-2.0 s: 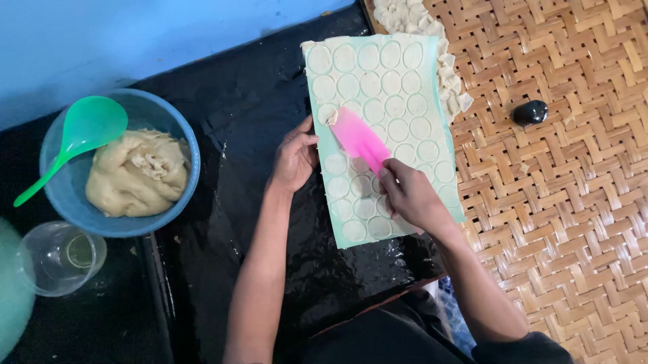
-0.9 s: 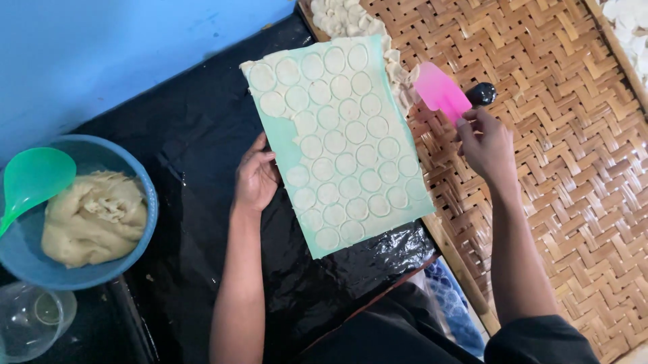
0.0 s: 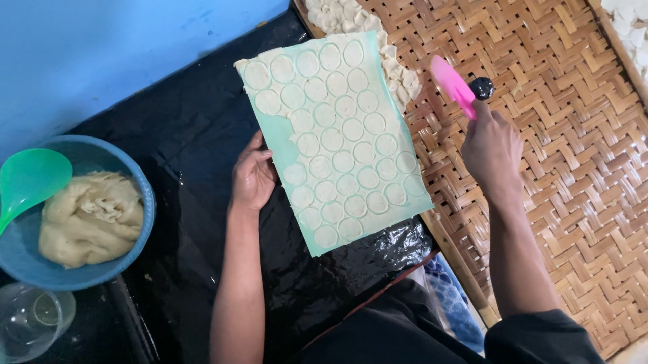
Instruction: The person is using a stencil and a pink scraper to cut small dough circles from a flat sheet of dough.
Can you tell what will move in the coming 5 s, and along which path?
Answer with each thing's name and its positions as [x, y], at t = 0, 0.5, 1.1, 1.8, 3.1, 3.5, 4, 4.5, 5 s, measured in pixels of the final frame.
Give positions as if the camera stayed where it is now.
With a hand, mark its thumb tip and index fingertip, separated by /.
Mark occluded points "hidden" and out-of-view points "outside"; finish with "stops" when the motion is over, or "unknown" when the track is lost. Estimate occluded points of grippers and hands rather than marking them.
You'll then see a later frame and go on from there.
pink plastic scraper: [455, 86] [332, 161] [331, 171] [329, 173] [438, 82] [444, 82] [369, 108] [311, 117] [309, 115]
small dough circle: [296, 174] [296, 174] [296, 174] [290, 173] [406, 64] [402, 69] stops
right hand: [473, 123]/[477, 106] [365, 191]/[365, 176] [364, 200]/[363, 184] [368, 192]/[362, 185] [453, 113]/[447, 116] [459, 113]/[465, 106] [396, 147]/[398, 134] [335, 154]/[338, 140] [333, 150]/[333, 139]

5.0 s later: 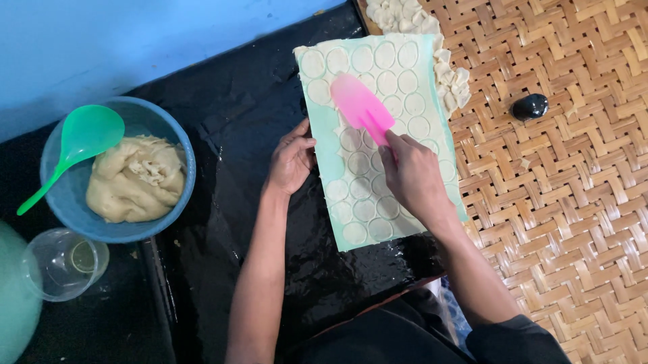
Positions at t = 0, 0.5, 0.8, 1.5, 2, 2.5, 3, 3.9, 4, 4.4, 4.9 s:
pink plastic scraper: [363, 109] [363, 101] [369, 93] [368, 100] [367, 105] [361, 107] [371, 113] [489, 94] [492, 95] [507, 87] [374, 92]
small dough circle: [319, 92] [319, 92] [319, 92] [319, 92] [319, 92] [322, 92] [336, 95] [463, 70] [465, 71] [457, 71] [457, 71]
right hand: [382, 148]/[383, 137] [387, 139]/[388, 124] [392, 136]/[395, 121] [390, 143]/[393, 127] [387, 143]/[387, 130] [388, 142]/[385, 131] [414, 149]/[396, 140] [502, 125]/[492, 128] [503, 125]/[495, 129] [519, 124]/[524, 108] [394, 142]/[395, 122]

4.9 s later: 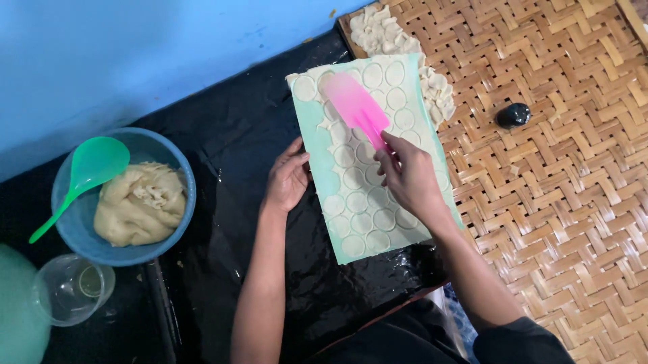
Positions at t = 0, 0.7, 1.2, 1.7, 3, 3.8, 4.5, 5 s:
pink plastic scraper: [357, 108] [343, 107] [345, 108] [471, 82] [367, 108] [345, 129] [372, 109] [368, 105]
small dough circle: [305, 89] [305, 89] [311, 91] [440, 63] [434, 69] stops
right hand: [381, 153]/[381, 134] [367, 145]/[367, 130] [376, 147]/[365, 140] [488, 119]/[481, 115] [390, 151]/[392, 134] [380, 161]/[372, 139] [393, 150]/[393, 134] [389, 146]/[389, 126]

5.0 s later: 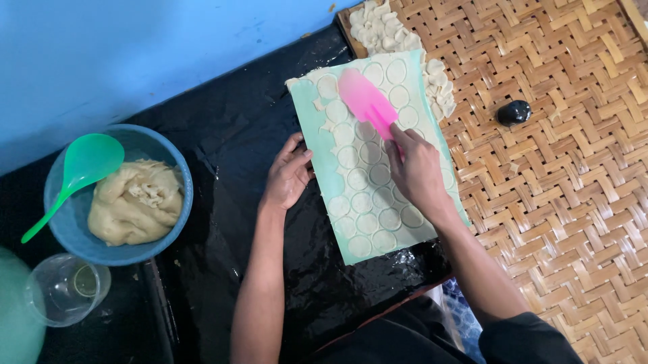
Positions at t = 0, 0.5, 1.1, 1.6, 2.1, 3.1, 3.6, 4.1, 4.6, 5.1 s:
pink plastic scraper: [369, 102] [368, 100] [393, 91] [461, 73] [465, 76] [392, 97] [390, 100] [388, 101] [388, 99] [449, 66]
small dough circle: [328, 86] [328, 86] [354, 78] [431, 61] stops
small dough circle: [352, 82] [352, 82] [352, 82] [352, 82] [352, 82] [352, 82] [352, 82] [353, 84] [359, 90] [369, 105]
right hand: [390, 143]/[390, 124] [391, 137]/[391, 124] [423, 133]/[412, 123] [478, 108]/[470, 107] [478, 109]/[474, 105] [410, 139]/[413, 122] [411, 141]/[413, 124] [412, 137]/[412, 124] [421, 137]/[408, 126] [447, 111]/[448, 112]

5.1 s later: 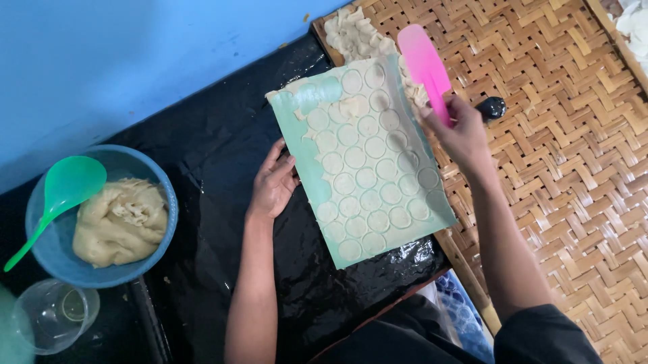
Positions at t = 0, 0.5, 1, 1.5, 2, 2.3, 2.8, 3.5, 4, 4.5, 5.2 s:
pink plastic scraper: [425, 66] [344, 75] [331, 80] [329, 79] [329, 88] [327, 105] [385, 42] [403, 1] [395, 1] [421, 8] [387, 119]
small dough circle: [349, 108] [349, 105] hidden hidden hidden hidden hidden [415, 45] [412, 46] [405, 51] [405, 51]
right hand: [426, 110]/[428, 111] [364, 110]/[372, 103] [356, 113]/[363, 100] [354, 113]/[360, 99] [356, 116]/[358, 103] [360, 127]/[360, 111] [397, 91]/[403, 85] [411, 46]/[417, 40] [407, 42]/[413, 30] [418, 28]/[424, 33] [405, 156]/[403, 149]

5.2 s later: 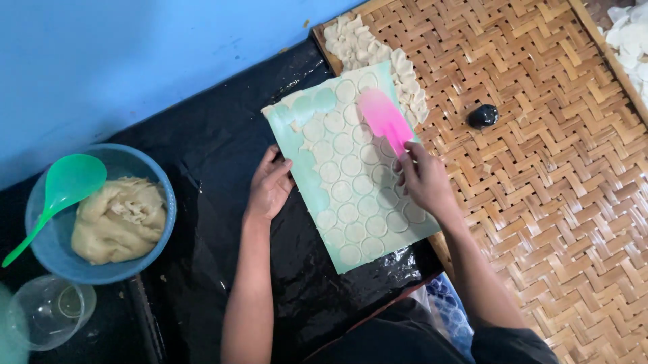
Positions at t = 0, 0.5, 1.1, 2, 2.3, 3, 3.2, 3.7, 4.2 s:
pink plastic scraper: [386, 120] [376, 124] [371, 127] [380, 110] [429, 61] [433, 58] [434, 55] [428, 73] [398, 113]
small dough circle: [345, 91] [345, 91] [345, 91] [352, 82] [404, 35] [404, 44] stops
right hand: [403, 156]/[401, 149] [389, 163]/[385, 151] [387, 164]/[383, 167] [403, 152]/[392, 142] [445, 96]/[434, 95] [451, 81]/[447, 85] [447, 82]/[452, 83] [444, 116]/[449, 100] [413, 152]/[416, 134]

